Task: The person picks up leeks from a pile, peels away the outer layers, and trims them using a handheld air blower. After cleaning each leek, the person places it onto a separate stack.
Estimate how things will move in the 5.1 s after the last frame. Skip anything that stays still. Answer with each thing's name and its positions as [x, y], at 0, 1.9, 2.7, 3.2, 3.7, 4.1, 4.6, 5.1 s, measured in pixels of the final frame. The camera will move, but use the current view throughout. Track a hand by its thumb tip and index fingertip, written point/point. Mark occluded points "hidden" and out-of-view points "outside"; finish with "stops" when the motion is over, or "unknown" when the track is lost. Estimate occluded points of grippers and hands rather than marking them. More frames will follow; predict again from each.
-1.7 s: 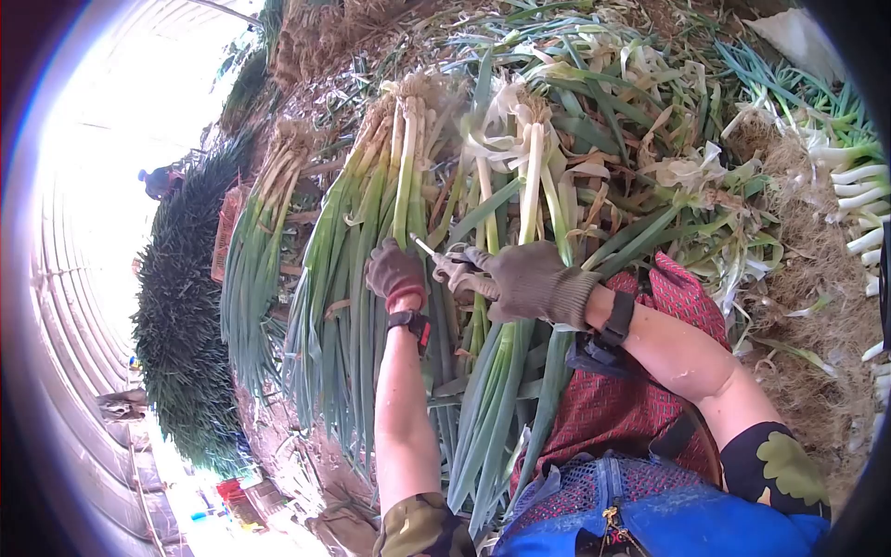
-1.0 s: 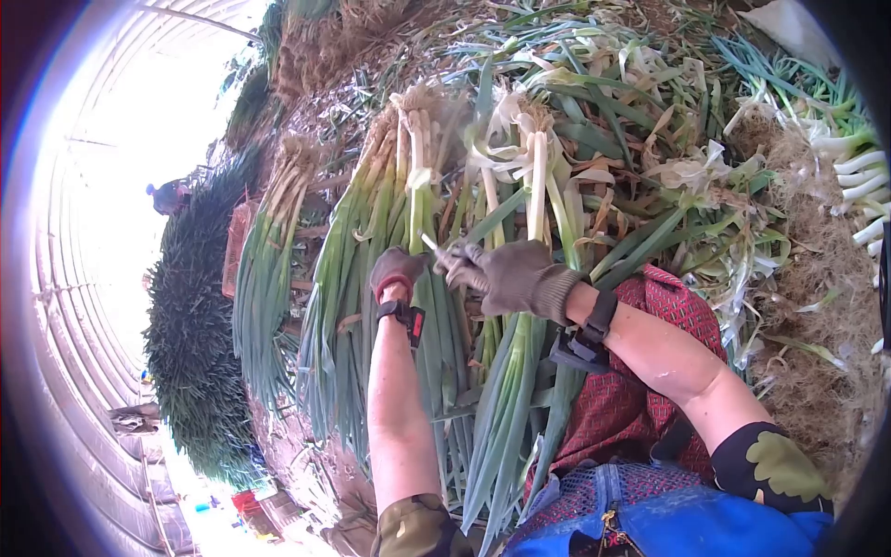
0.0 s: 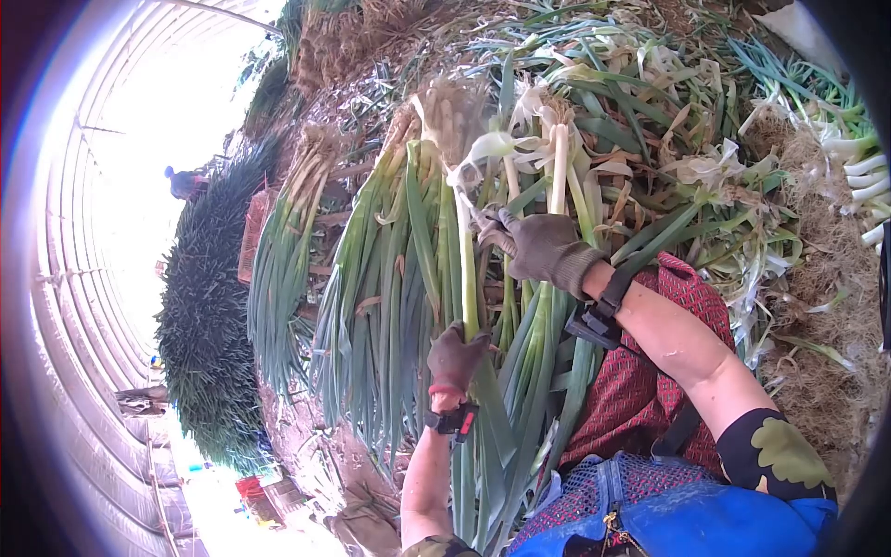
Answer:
air blower gun with hose: [493, 230] [492, 279] [482, 260] [494, 288] [485, 268] [480, 263] [507, 154] [494, 250]
single leek: [471, 306] [492, 246] stops
single leek: hidden [440, 266] [440, 249] [451, 289] [460, 325] [460, 337] [439, 225] [503, 238]
left hand: [485, 330]/[470, 331] [381, 221]/[393, 213] [454, 276]/[432, 265] [473, 313]/[444, 301] [482, 345]/[457, 334] [482, 353]/[455, 343] [470, 241]/[442, 229] [466, 252]/[443, 246]
right hand: [512, 252]/[509, 207] [530, 312]/[505, 265] [515, 286]/[505, 249] [535, 315]/[519, 258] [507, 286]/[509, 252] [500, 291]/[498, 250] [537, 248]/[525, 170] [525, 276]/[515, 236]

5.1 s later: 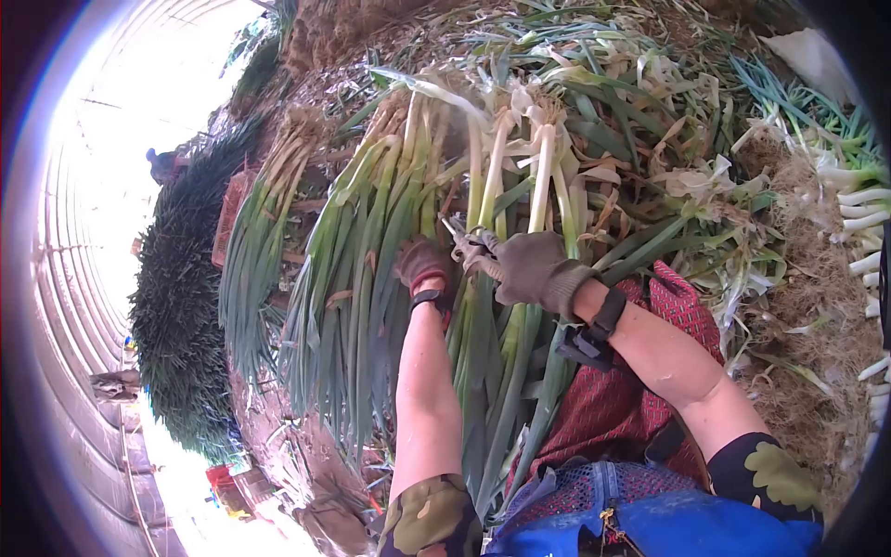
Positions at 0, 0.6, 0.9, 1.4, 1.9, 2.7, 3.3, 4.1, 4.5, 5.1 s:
air blower gun with hose: [472, 252] [476, 281] [481, 278] [466, 321] [492, 295] [476, 266] [620, 195] hidden hidden [651, 321]
single leek: [429, 223] [427, 252] [433, 285] [407, 287] [436, 337] [445, 356] hidden hidden hidden hidden
bunch of three leeks: hidden hidden hidden hidden hidden hidden [478, 236] [393, 337] [445, 427] [471, 417]
left hand: [443, 249]/[419, 241] [441, 288]/[417, 272] [448, 311]/[430, 302] [412, 311]/[396, 308] [446, 367]/[430, 355] [458, 382]/[446, 374] [496, 260]/[474, 244] [430, 389]/[415, 348] [468, 489]/[444, 446] [477, 469]/[455, 431]
right hand: [503, 281]/[496, 238] [513, 309]/[502, 262] [512, 309]/[498, 258] [512, 363]/[478, 310] [518, 324]/[511, 280] [491, 295]/[502, 274] [636, 263]/[644, 178] [630, 258]/[649, 184] [530, 210]/[536, 185] [729, 176]/[720, 146]

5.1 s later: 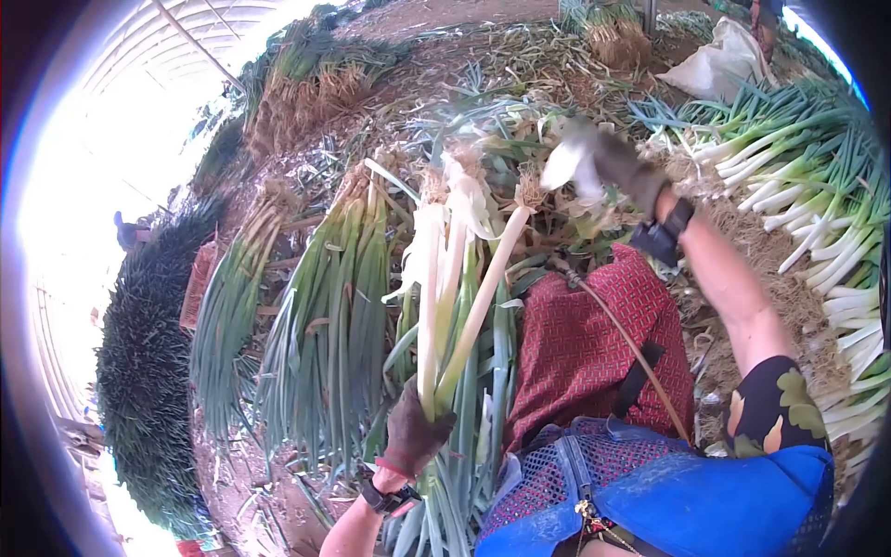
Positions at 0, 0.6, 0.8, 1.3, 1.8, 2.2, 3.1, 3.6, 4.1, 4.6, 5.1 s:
bunch of three leeks: [439, 365] [450, 386] [448, 381] [465, 390] [434, 402] [441, 375] [481, 382] [471, 367] [471, 374] [485, 370] [497, 329]
left hand: [451, 416]/[428, 379] [459, 447]/[438, 403] [459, 446]/[442, 394] [466, 462]/[450, 403] [431, 464]/[418, 421] [440, 438]/[423, 391] [477, 447]/[465, 395] [466, 429]/[450, 387] [461, 433]/[442, 393] [478, 425]/[462, 383] [484, 399]/[486, 364]
right hand: [575, 160]/[568, 147] [614, 151]/[620, 123] [551, 215]/[541, 163] [520, 202]/[516, 174] [611, 116]/[615, 113] [567, 197]/[553, 165] [547, 207]/[539, 190] [556, 219]/[552, 198] [561, 180]/[565, 169] [577, 147]/[578, 150] [512, 328]/[483, 318]

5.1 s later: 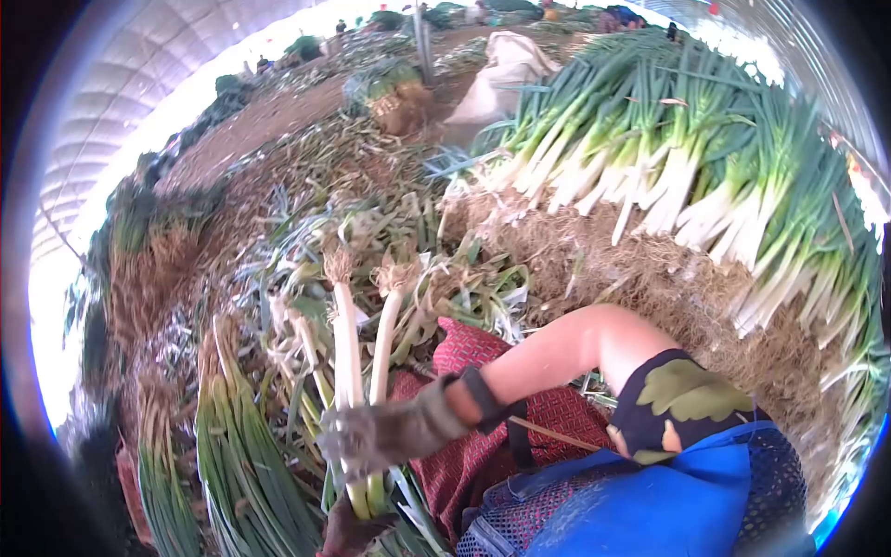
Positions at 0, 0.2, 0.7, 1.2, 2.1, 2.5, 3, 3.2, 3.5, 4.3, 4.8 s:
bunch of three leeks: [362, 460] [371, 444] [369, 224] [583, 123] hidden hidden hidden hidden hidden hidden hidden
thin unpeeled leek: hidden hidden hidden hidden [357, 390] [354, 383] [350, 419] [347, 437] [322, 470] hidden hidden
left hand: [393, 517]/[377, 488] [395, 513]/[373, 477] [351, 517]/[334, 494] [350, 510]/[332, 493] [362, 422]/[344, 414] [347, 402]/[332, 392] [313, 517]/[291, 495] [285, 513]/[263, 494] [337, 491]/[331, 479] unknown
right hand: [369, 456]/[339, 461] [360, 466]/[359, 458] [357, 239]/[354, 201] [572, 112]/[596, 108] [387, 395]/[360, 374] [375, 383]/[359, 366] [375, 383]/[373, 382] [346, 406]/[347, 405] [323, 448]/[312, 451] [396, 389]/[389, 388] [419, 403]/[409, 402]

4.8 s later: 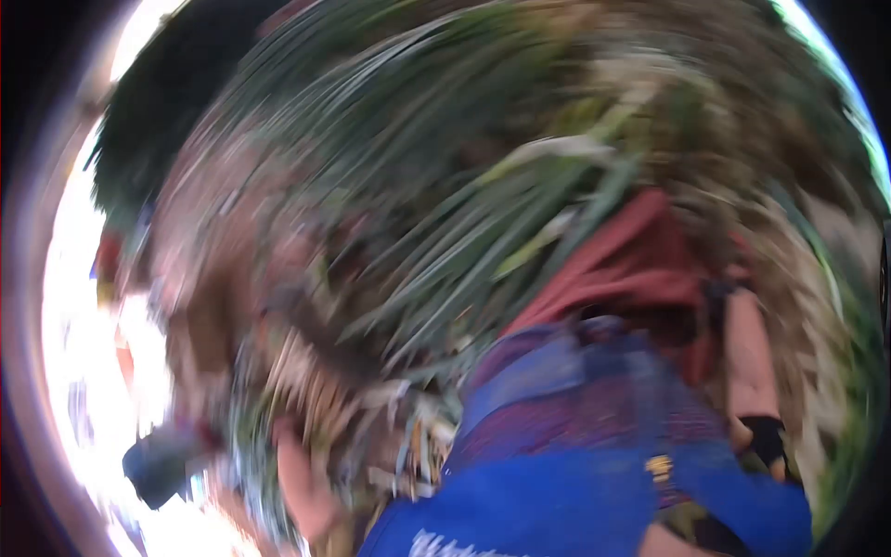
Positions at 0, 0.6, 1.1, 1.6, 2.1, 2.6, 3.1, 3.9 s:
single peeled leek: hidden [852, 282] [847, 256] [837, 243] [876, 291] hidden hidden hidden
bunch of three leeks: hidden hidden hidden hidden hidden hidden [645, 122] [616, 85]
left hand: [282, 349]/[270, 345] [436, 201]/[435, 175] [568, 202]/[572, 186] [642, 180]/[644, 170] [697, 212]/[699, 204] [632, 191]/[628, 183] [561, 132]/[553, 130] [607, 105]/[595, 93]
right hand: [689, 221]/[685, 211] [708, 220]/[711, 205] [835, 296]/[838, 293] [809, 268]/[807, 272] [843, 290]/[837, 287] [871, 362]/[867, 362] [813, 276]/[818, 269] [717, 222]/[720, 205]

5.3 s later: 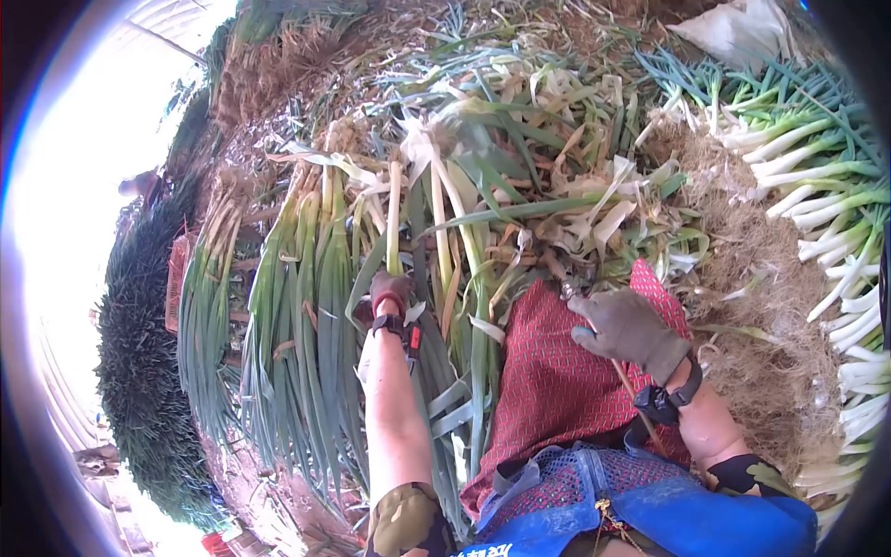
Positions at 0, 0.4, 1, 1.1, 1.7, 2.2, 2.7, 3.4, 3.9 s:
bunch of three leeks: [393, 258] [339, 252] [419, 429] [400, 441] [331, 446] [377, 481] [375, 474] [429, 469] [461, 464]
left hand: [408, 280]/[395, 281] [367, 288]/[369, 276] [434, 474]/[438, 442] [418, 487]/[422, 457] [369, 485]/[373, 435] [397, 524]/[410, 474] [397, 509]/[410, 472] [441, 499]/[451, 469] [464, 494]/[476, 450]
right hand: [578, 334]/[579, 306] [572, 333]/[572, 288] [428, 194]/[449, 162] [471, 161]/[486, 138] [458, 265]/[455, 157] [448, 193]/[452, 184] [594, 158]/[595, 125] [587, 189]/[579, 183] [525, 352]/[511, 362]

